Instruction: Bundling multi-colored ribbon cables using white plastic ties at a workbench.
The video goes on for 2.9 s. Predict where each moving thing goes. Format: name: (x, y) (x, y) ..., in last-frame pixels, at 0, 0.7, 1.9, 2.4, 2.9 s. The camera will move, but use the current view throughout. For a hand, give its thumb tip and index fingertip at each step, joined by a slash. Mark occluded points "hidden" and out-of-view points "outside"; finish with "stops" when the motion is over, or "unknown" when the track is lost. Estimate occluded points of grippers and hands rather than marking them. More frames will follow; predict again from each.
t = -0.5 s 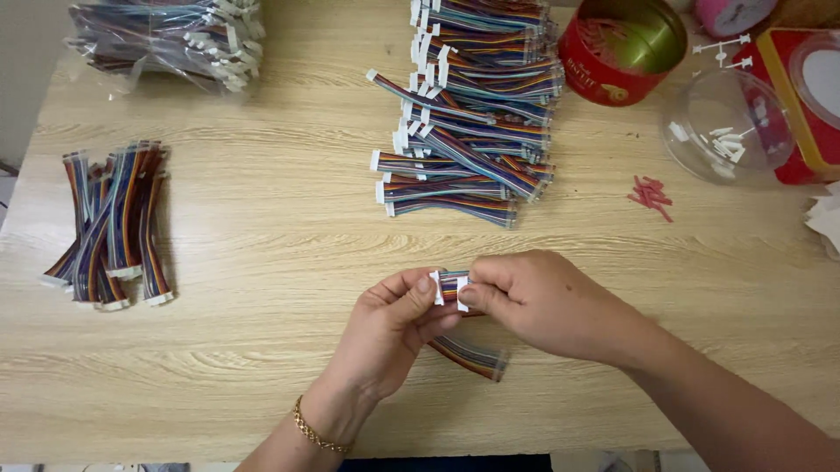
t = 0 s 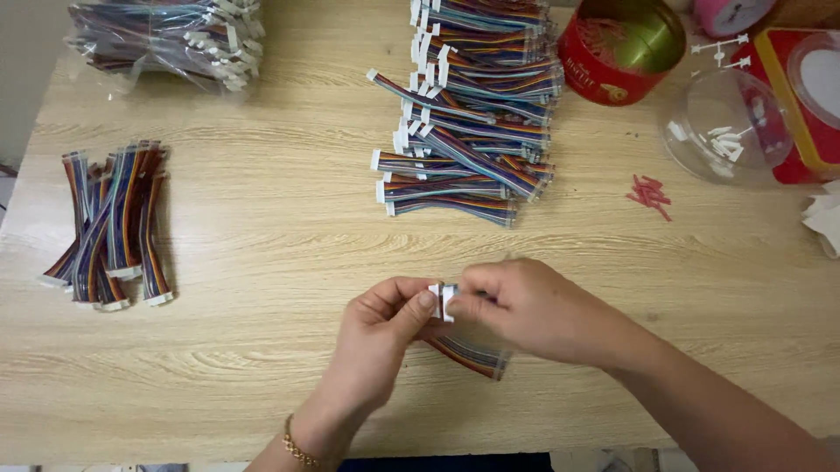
multi-colored ribbon cable with white connector: (459, 296) (461, 289) (455, 264) (471, 233) (478, 248)
left hand: (426, 293)/(439, 290) (414, 290)/(418, 283) (401, 258)/(392, 259) (403, 247)/(420, 256) (401, 257)/(418, 263)
right hand: (446, 306)/(468, 311) (483, 299)/(485, 298) (654, 211)/(661, 211) (531, 268)/(517, 252) (464, 252)/(451, 251)

